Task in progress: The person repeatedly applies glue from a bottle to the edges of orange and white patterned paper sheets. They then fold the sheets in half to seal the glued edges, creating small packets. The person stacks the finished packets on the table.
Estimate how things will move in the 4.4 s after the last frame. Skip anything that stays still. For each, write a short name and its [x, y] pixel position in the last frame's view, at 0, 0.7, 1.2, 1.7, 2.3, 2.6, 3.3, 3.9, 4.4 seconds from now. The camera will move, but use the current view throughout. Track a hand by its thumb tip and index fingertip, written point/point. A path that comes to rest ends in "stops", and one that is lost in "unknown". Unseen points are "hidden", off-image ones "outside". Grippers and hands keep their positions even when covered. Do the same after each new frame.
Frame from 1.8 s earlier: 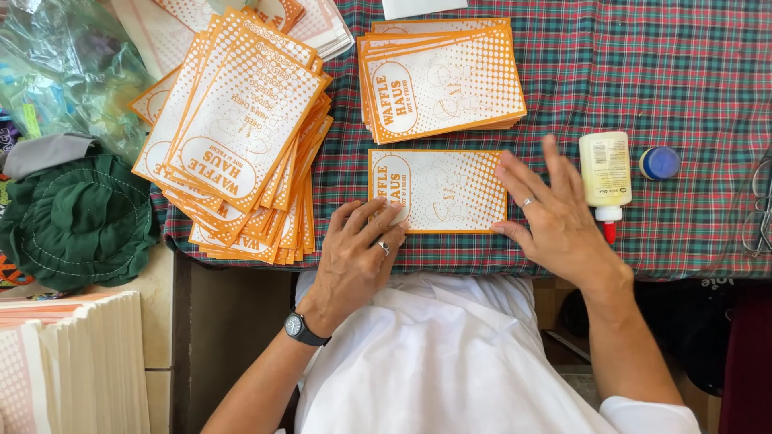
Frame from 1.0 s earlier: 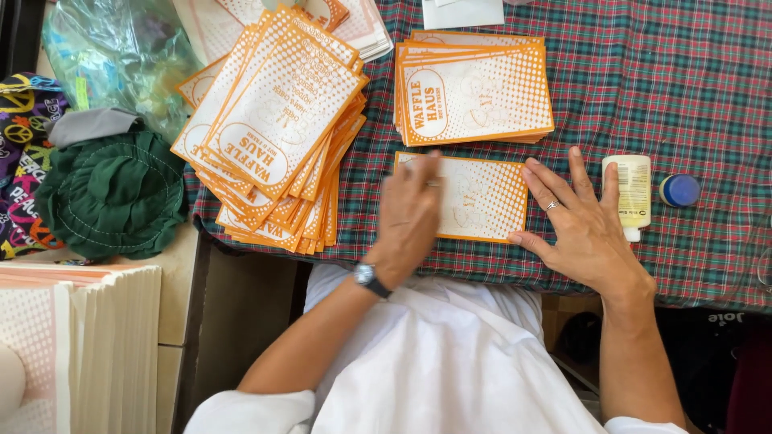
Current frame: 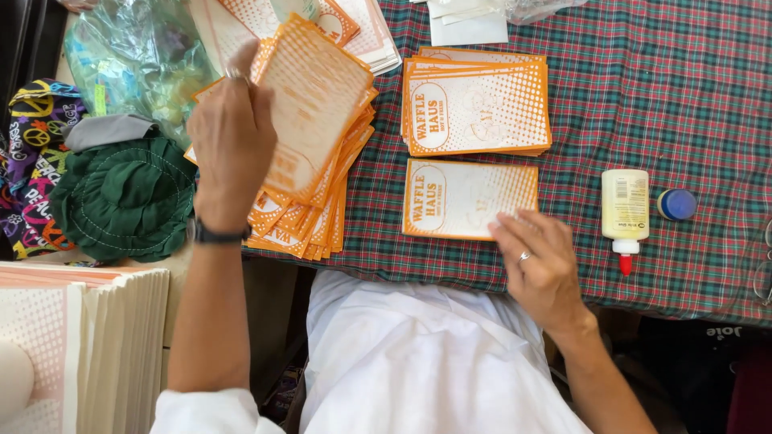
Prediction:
glue bottle with red tip: [625, 210] [625, 210] [625, 210] [622, 208] [603, 188] [602, 178] [629, 239] [545, 246] [467, 233]
orange and white folded paper sheet: [308, 106] [292, 104] stops
left hand: [272, 87]/[250, 81] [452, 244]/[457, 203] [521, 257]/[522, 248] [510, 230]/[504, 174] [515, 250]/[505, 169] [511, 258]/[505, 170] [512, 256]/[506, 169] [499, 202]/[492, 181] [496, 169]/[485, 202]
right hand: [500, 240]/[488, 230] [552, 229]/[550, 200] [534, 211]/[513, 174] [613, 217]/[639, 194] [600, 196]/[635, 187] [597, 182]/[632, 182] [630, 249]/[664, 236] [544, 254]/[576, 245] [470, 245]/[496, 223]

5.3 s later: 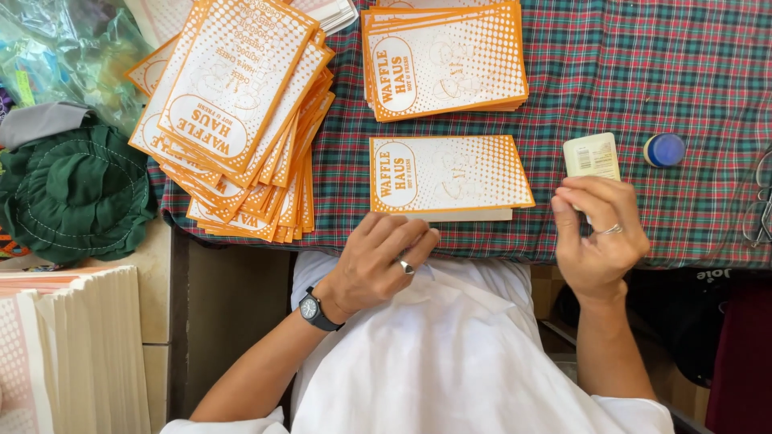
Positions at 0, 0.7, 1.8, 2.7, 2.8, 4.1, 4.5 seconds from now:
orange and white folded paper sheet: [446, 176] [439, 179] [440, 180] [439, 176] [439, 175] [436, 209] [417, 222]
orange and white folded paper sheet: [448, 65] [448, 65] [448, 65] [448, 65] [448, 65] [469, 130] [479, 130]
left hand: [413, 238]/[433, 234] [405, 220]/[411, 210] [397, 223]/[403, 213] [479, 165]/[482, 166] [445, 168]/[452, 145] [442, 258]/[432, 203] [399, 230]/[401, 229]
right hand: [560, 191]/[562, 193] [498, 213]/[494, 214] [500, 214]/[496, 203] [503, 219]/[500, 145] [503, 218]/[500, 144] [504, 165]/[495, 152] [511, 162]/[505, 150]

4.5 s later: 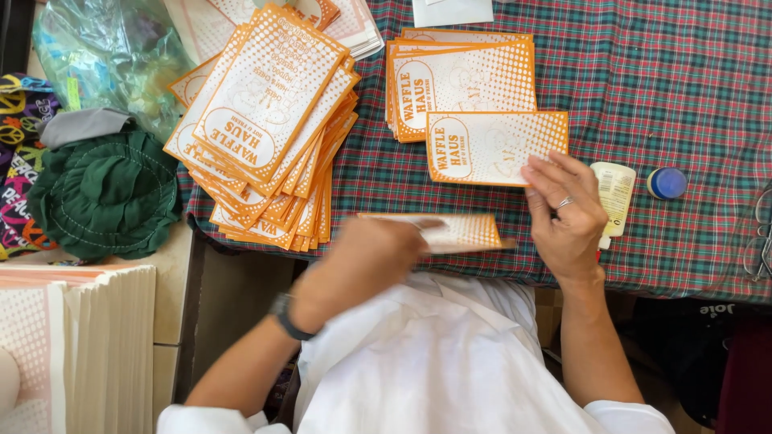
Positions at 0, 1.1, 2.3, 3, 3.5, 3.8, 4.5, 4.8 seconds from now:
glue bottle with red tip: [612, 201] [612, 201] [591, 171] [566, 154] [599, 216] [574, 221] [427, 218] [594, 184]
orange and white folded paper sheet: [432, 233] [262, 96] stops
orange and white folded paper sheet: [497, 148] [447, 190] [441, 181] [440, 183] [441, 183] [441, 183] [438, 179] [433, 188]
left hand: [416, 238]/[419, 237] [443, 236]/[450, 197] [488, 220]/[476, 154] [488, 247]/[471, 166] [491, 230]/[476, 153] [484, 221]/[477, 151] [464, 142]/[461, 187] [477, 232]/[483, 216]
right hand: [525, 179]/[520, 168] [532, 224]/[526, 198] [582, 182]/[621, 164] [558, 157]/[594, 153] [594, 223]/[630, 214] [568, 227]/[602, 221] [427, 231]/[452, 204] [613, 186]/[621, 158]

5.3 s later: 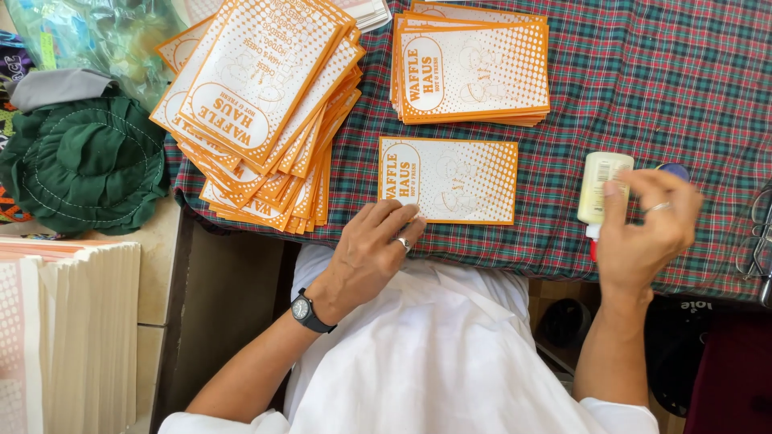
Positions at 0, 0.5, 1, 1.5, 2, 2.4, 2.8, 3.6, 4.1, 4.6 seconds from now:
orange and white folded paper sheet: [448, 181] [449, 179] [449, 180] [450, 179] [451, 179] [445, 175] [443, 179] [312, 99] [262, 75] [262, 75]
orange and white folded paper sheet: [474, 74] [474, 74] [474, 74] [474, 74] [474, 74] [474, 74] [474, 74] [461, 171] [452, 186] [453, 191]
left hand: [406, 222]/[418, 223] [408, 219]/[417, 209] [407, 219]/[416, 208] [413, 216]/[418, 207] [449, 200]/[450, 192] [455, 175]/[461, 138] [407, 176]/[379, 128] [275, 89]/[261, 43] [437, 239]/[443, 181] [424, 194]/[421, 196]
right hand: [611, 178]/[622, 175] [499, 218]/[491, 210] [498, 219]/[491, 211] [496, 218]/[496, 202] [496, 223]/[500, 154] [498, 223]/[498, 148] [497, 229]/[500, 144] [497, 208]/[486, 200] [534, 209]/[526, 178] [558, 202]/[543, 206]

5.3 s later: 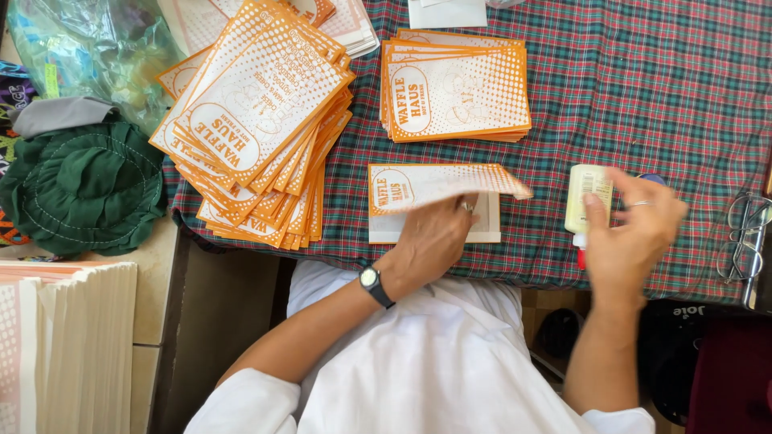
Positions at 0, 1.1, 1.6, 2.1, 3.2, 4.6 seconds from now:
glue bottle with red tip: [589, 204] [561, 167] [569, 228] [572, 237] [588, 201] [589, 197]
left hand: [471, 214]/[465, 209] [489, 256]/[479, 167] [484, 260]/[479, 164] [482, 238]/[479, 165] [479, 276]/[481, 267] [404, 240]/[411, 234]
right hand: [588, 193]/[610, 169] [548, 171]/[584, 169] [562, 237]/[590, 227] [563, 244]/[594, 235] [605, 191]/[603, 173] [481, 240]/[474, 237]

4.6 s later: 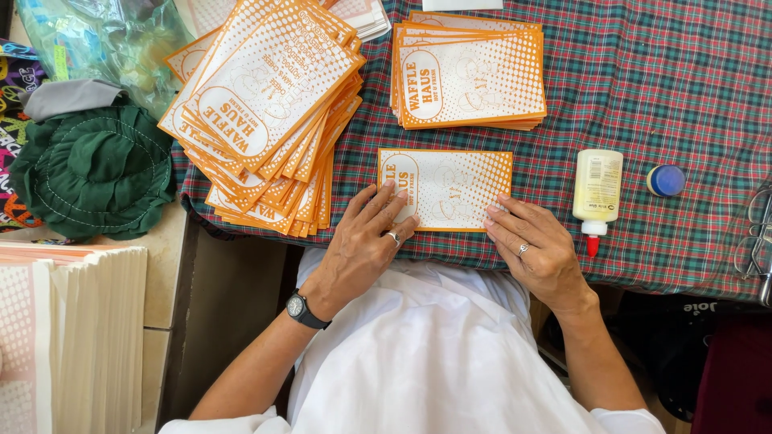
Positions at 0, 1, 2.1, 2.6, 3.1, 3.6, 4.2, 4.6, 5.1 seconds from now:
glue bottle with red tip: [598, 189] [598, 189] [598, 189] [598, 189] [598, 189] [598, 189] [596, 186] [588, 154] [587, 132]
orange and white folded paper sheet: [444, 190] [442, 188] [430, 221] [276, 58] [272, 62] stops
orange and white folded paper sheet: [472, 81] [472, 81] [474, 85] [463, 179] [458, 177] [456, 170] stops
left hand: [410, 227]/[418, 221] [489, 201]/[481, 193] [435, 231]/[428, 219] [311, 61]/[306, 34] [442, 211]/[450, 175] [516, 269]/[522, 257] [499, 194]/[479, 168] [500, 207]/[496, 138] [499, 208]/[495, 135]
right hand: [489, 228]/[482, 225] [497, 229]/[496, 158] [506, 122]/[488, 106] [524, 210]/[522, 183] [536, 214]/[534, 182] [525, 186]/[495, 179] [592, 192]/[606, 176] [577, 162]/[614, 150] [573, 138]/[612, 131]

